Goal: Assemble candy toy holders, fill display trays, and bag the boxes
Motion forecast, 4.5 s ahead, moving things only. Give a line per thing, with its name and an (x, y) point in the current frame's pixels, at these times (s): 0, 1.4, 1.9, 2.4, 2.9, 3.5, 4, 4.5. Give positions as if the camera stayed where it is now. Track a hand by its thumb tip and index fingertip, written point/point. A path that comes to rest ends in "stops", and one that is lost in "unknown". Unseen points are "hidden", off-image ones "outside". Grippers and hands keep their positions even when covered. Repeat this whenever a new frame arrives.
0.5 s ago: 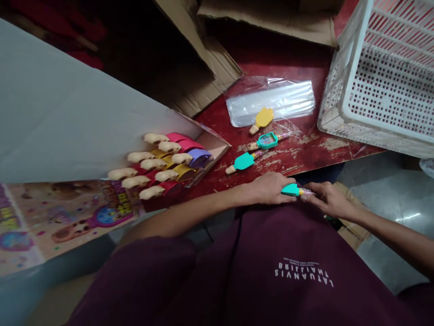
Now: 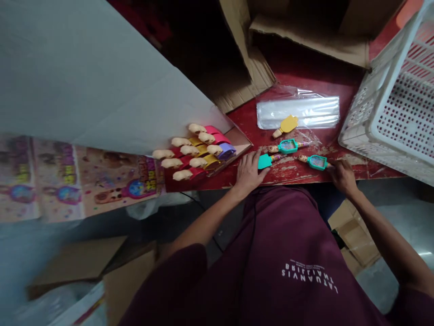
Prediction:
teal candy toy holder: (288, 146) (217, 119) (225, 130) (219, 128) (211, 126) (208, 125) (205, 123) (206, 115)
left hand: (268, 167)/(262, 150) (222, 129)/(217, 118) (230, 134)/(223, 127) (212, 132)/(202, 118) (203, 147)/(200, 127) (202, 147)/(202, 130) (202, 147)/(202, 129) (202, 145)/(203, 125)
right hand: (330, 169)/(329, 163) (273, 145)/(278, 125) (260, 148)/(253, 134) (198, 125)/(195, 121) (213, 124)/(212, 122) (206, 121)/(205, 117) (202, 121)/(199, 115) (253, 169)/(248, 159)

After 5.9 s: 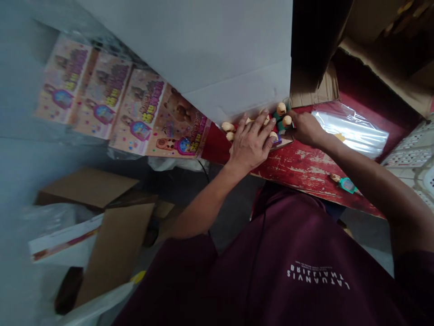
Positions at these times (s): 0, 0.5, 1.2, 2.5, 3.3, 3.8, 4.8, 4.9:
teal candy toy holder: (347, 185) (348, 184) (349, 183) (289, 130) (288, 136) (288, 136) hidden hidden
pink candy display box with white-lined lid: (258, 122) (258, 122) (258, 122) (258, 122) (261, 127) (282, 130) (267, 138) (268, 136)
left hand: (277, 138)/(278, 121) (278, 137)/(276, 117) (289, 118)/(289, 113) (285, 122)/(290, 111) (227, 137)/(239, 134) (178, 89)/(198, 68) (287, 171)/(286, 159) (289, 168)/(287, 156)

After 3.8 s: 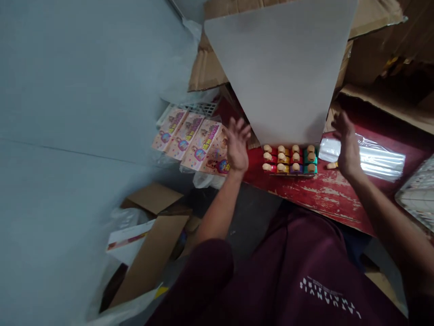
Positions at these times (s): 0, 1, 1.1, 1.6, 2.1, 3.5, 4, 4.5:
pink candy display box with white-lined lid: (289, 152) (281, 160) (282, 159) (290, 155) (297, 152) (294, 149) (288, 160) (288, 160)
left hand: (227, 131)/(239, 119) (299, 190)/(298, 179) (301, 187)/(300, 176) (303, 185)/(303, 176) (280, 167)/(270, 159) (302, 137)/(298, 137) (292, 149)/(289, 147) (292, 150)/(288, 144)
right hand: (345, 135)/(335, 113) (296, 163)/(294, 147) (296, 162)/(294, 146) (299, 167)/(295, 147) (302, 168)/(300, 144) (323, 152)/(318, 141) unknown

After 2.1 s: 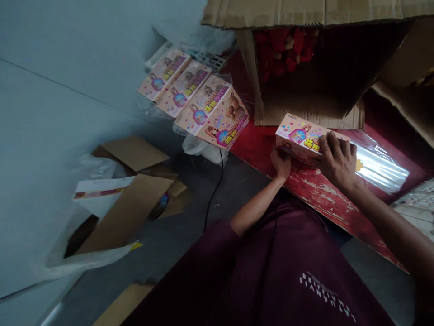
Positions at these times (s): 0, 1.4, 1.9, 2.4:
pink candy display box with white-lined lid: (309, 143) (310, 139) (300, 150) (300, 150)
left hand: (286, 154)/(276, 143) (326, 129)/(317, 128) (310, 139)/(304, 136) (309, 140)/(304, 132)
right hand: (314, 162)/(320, 136) (343, 151)/(339, 138) unknown

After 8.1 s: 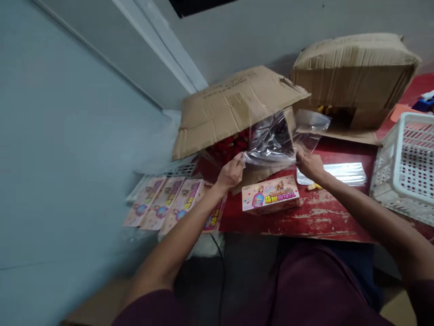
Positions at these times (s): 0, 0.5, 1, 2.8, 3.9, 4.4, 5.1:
pink candy display box with white-lined lid: (271, 195) (271, 195) (271, 195) (273, 199) (271, 199) (276, 198) (282, 195)
clear plastic bag: (278, 136) (271, 169) (268, 188) (273, 196) (271, 197) (275, 197) (282, 188)
left hand: (244, 166)/(247, 155) (247, 189)/(249, 179) (237, 211)/(237, 209) unknown
right hand: (298, 160)/(299, 158) (294, 172)/(293, 174) (297, 186)/(293, 184) (295, 189)/(297, 192) (299, 189)/(289, 194) (297, 212)/(300, 204) (319, 176)/(319, 185)

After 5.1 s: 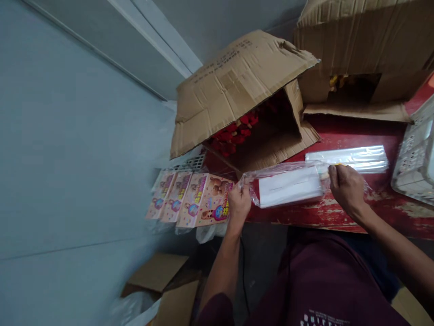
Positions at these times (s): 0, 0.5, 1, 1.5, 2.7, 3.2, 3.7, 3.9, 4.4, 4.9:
clear plastic bag: (288, 182) (269, 184) (263, 193) (265, 191) hidden (285, 181) (279, 183) (280, 183) (280, 186) (284, 188)
left hand: (249, 179)/(253, 181) (233, 179)/(240, 176) (240, 178)/(245, 191) (245, 182)/(252, 185) unknown
right hand: (331, 167)/(331, 177) (269, 181)/(261, 153) (240, 182)/(240, 182) (244, 175)/(248, 178) unknown

